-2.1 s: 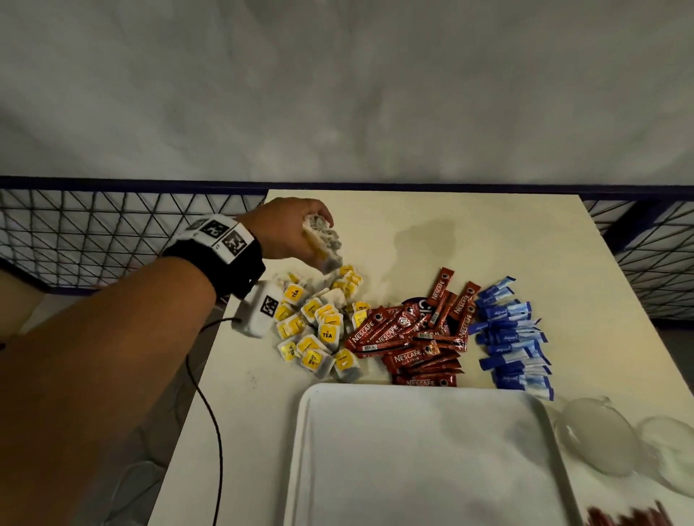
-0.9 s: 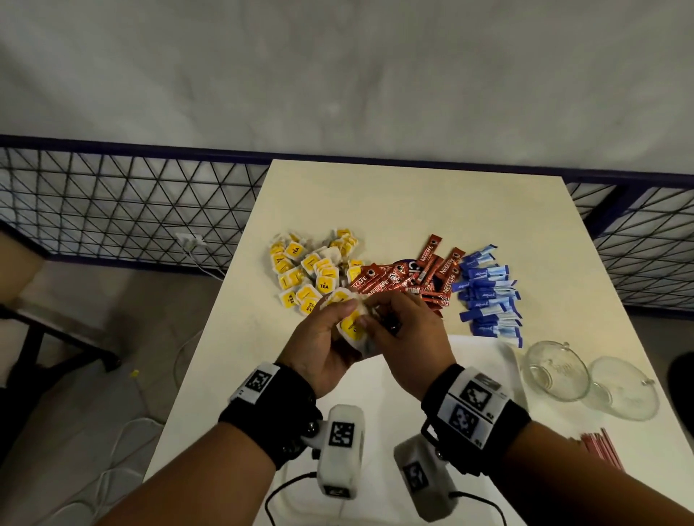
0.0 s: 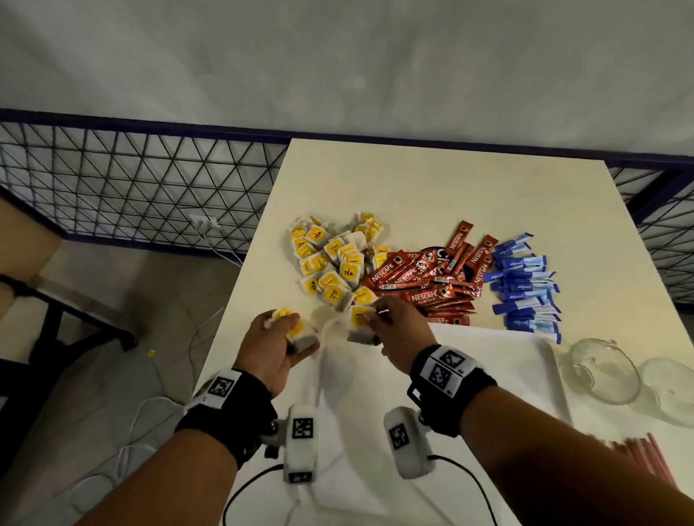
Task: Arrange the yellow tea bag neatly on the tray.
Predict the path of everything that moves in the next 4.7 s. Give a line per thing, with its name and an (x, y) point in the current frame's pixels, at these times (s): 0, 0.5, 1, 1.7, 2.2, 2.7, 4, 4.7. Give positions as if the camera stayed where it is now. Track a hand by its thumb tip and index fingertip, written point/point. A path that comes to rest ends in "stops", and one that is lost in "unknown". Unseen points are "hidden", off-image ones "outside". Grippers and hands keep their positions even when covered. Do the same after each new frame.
bunch of yellow tea bags: (295, 330) (299, 343) (296, 344) (325, 326) (329, 329) (308, 316) (281, 339) (304, 354)
yellow tea bag: (361, 323) (333, 324) (332, 319) hidden hidden hidden (332, 313) (332, 313)
yellow tea bag: hidden hidden hidden hidden hidden (326, 319) (359, 312) (358, 315)
left hand: (298, 317)/(293, 312) (304, 335)/(295, 326) (301, 336)/(293, 325) (320, 298)/(337, 299) (325, 294)/(342, 301) (315, 300)/(327, 301) (280, 322)/(281, 322) (305, 340)/(303, 341)
right hand: (364, 311)/(367, 311) (335, 315)/(340, 314) (338, 313)/(351, 316) (330, 328)/(329, 304) (335, 327)/(337, 312) (331, 324)/(338, 318) (359, 310)/(357, 302) (360, 310)/(357, 301)

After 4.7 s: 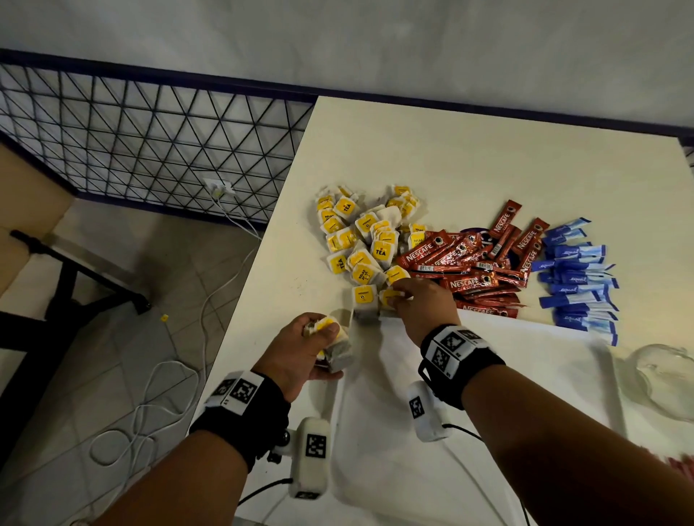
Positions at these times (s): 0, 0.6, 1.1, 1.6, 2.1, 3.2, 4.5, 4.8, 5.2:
bunch of yellow tea bags: (332, 339) (349, 321) (359, 310) (362, 299) (366, 305) (356, 326) (366, 323) (376, 323) (354, 322)
yellow tea bag: hidden hidden (379, 299) (392, 291) (404, 282) hidden hidden hidden (411, 300)
left hand: (334, 325)/(332, 325) (353, 302)/(354, 301) (378, 323)/(377, 289) (381, 313)/(382, 279) (368, 311)/(367, 284) (362, 337)/(362, 312) (371, 322)/(373, 299) (383, 322)/(382, 298) (357, 324)/(358, 306)
right hand: (394, 294)/(390, 284) (354, 314)/(350, 294) (378, 307)/(384, 297) (382, 307)/(391, 288) (410, 290)/(414, 292) (399, 316)/(396, 307) (388, 324)/(394, 320) (397, 323)/(399, 323) (437, 320)/(439, 324)

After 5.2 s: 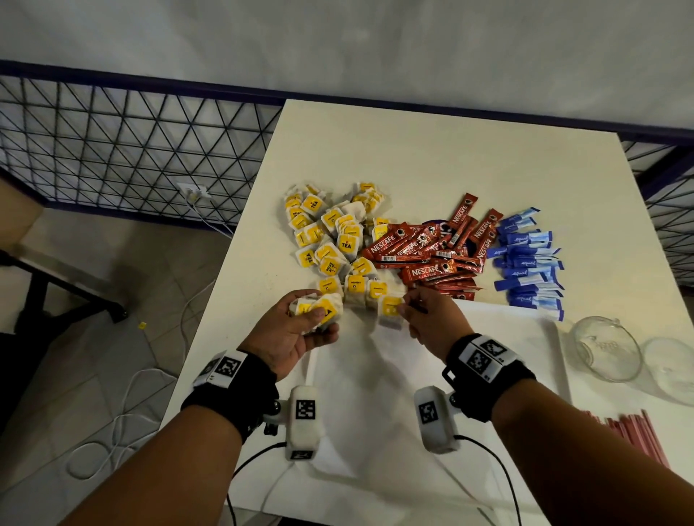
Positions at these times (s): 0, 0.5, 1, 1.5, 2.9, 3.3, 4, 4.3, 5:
bunch of yellow tea bags: (319, 310) (313, 317) (315, 320) (318, 314) (304, 319) (295, 321) (290, 322) (295, 319) (318, 333)
yellow tea bag: (390, 310) (377, 306) (378, 304) hidden hidden hidden hidden hidden hidden
yellow tea bag: hidden hidden hidden hidden (354, 306) (333, 297) hidden hidden hidden
left hand: (322, 311)/(323, 295) (318, 319)/(316, 303) (317, 322)/(317, 306) (330, 320)/(329, 301) (307, 310)/(308, 306) (302, 314)/(303, 309) (295, 315)/(297, 310) (309, 316)/(306, 306) (317, 294)/(339, 299)
right hand: (399, 306)/(401, 309) (386, 301)/(390, 302) (380, 308)/(378, 296) (331, 317)/(325, 295) (360, 296)/(362, 290) (327, 302)/(321, 292) (320, 300)/(318, 294) (305, 306)/(295, 293) (324, 319)/(312, 300)

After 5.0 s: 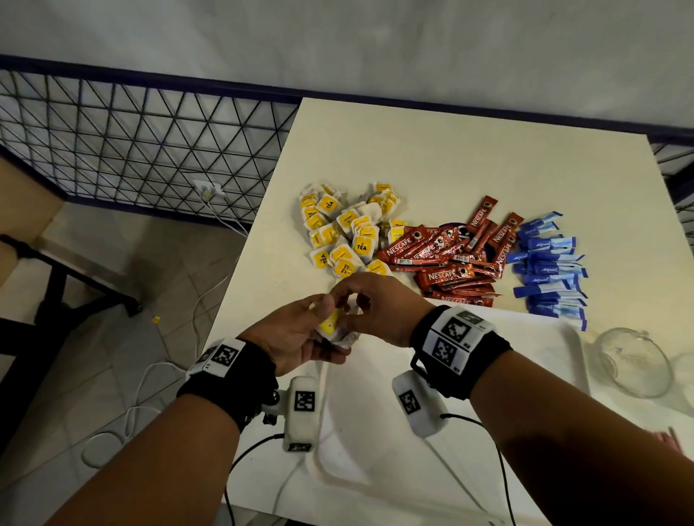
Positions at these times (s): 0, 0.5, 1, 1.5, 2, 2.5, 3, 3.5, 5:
bunch of yellow tea bags: (334, 337) (328, 343) (306, 331) (299, 329) (290, 318) (292, 323) (321, 324) (352, 322) (339, 316)
yellow tea bag: (331, 323) (333, 333) (347, 313) (341, 337) (343, 324) (345, 312) (349, 301) stops
left hand: (336, 299)/(355, 302) (325, 292)/(353, 318) (305, 306)/(307, 313) (300, 307)/(301, 313) (284, 295)/(293, 298) (283, 302)/(293, 304) (321, 303)/(325, 304) (370, 310)/(363, 306) (359, 323)/(352, 293)
right hand: (340, 322)/(328, 303) (332, 330)/(339, 319) (357, 294)/(352, 294) (336, 355)/(340, 330) (332, 333)/(338, 335) (349, 298)/(348, 299) (399, 295)/(391, 289) (381, 323)/(387, 315) (384, 309)/(379, 304)

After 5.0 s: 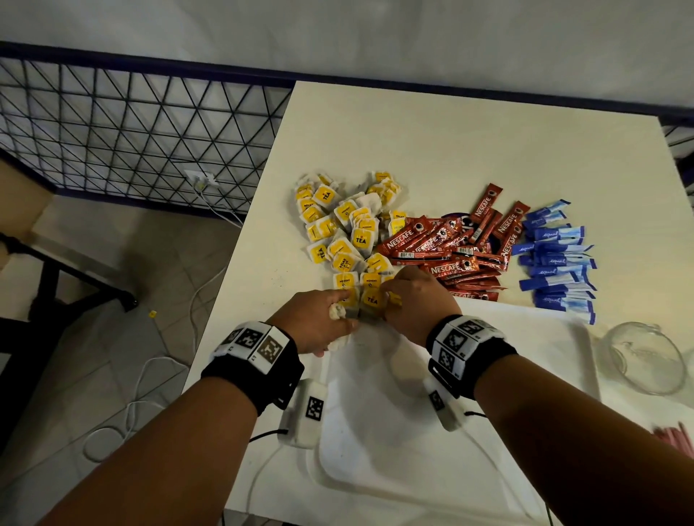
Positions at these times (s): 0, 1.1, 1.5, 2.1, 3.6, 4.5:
bunch of yellow tea bags: (338, 313) (339, 311) (358, 322) (371, 293) (353, 308) hidden
yellow tea bag: hidden hidden hidden hidden (396, 308) (374, 312)
left hand: (359, 321)/(352, 289) (323, 270)/(355, 284) (355, 289)/(375, 310) (369, 287)/(361, 295) (356, 304)/(347, 308) (367, 317)/(363, 316)
right hand: (385, 306)/(380, 300) (371, 296)/(365, 277) (377, 304)/(369, 302) (385, 275)/(381, 274) (402, 307)/(409, 301) (387, 292)/(379, 296)

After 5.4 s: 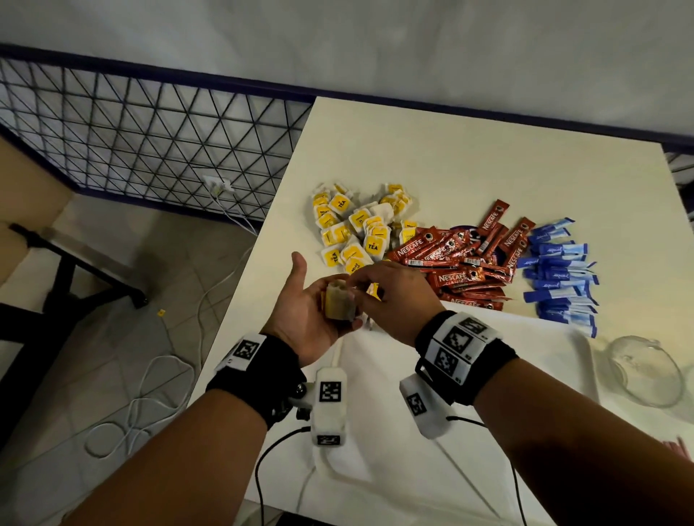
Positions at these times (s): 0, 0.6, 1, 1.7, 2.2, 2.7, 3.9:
bunch of yellow tea bags: (339, 303) (347, 300) (341, 293) (328, 305) hidden hidden (379, 318)
left hand: (297, 252)/(357, 275) (305, 249)/(369, 272) (310, 251)/(352, 274) (348, 300)/(345, 305) (351, 313)/(345, 316) (356, 308)/(347, 301) (349, 259)/(401, 290)
right hand: (353, 290)/(346, 282) (348, 295)/(346, 282) (352, 301)/(355, 293) (403, 303)/(404, 304) (414, 328)/(410, 320) (406, 325)/(401, 314) (391, 317)/(379, 298)

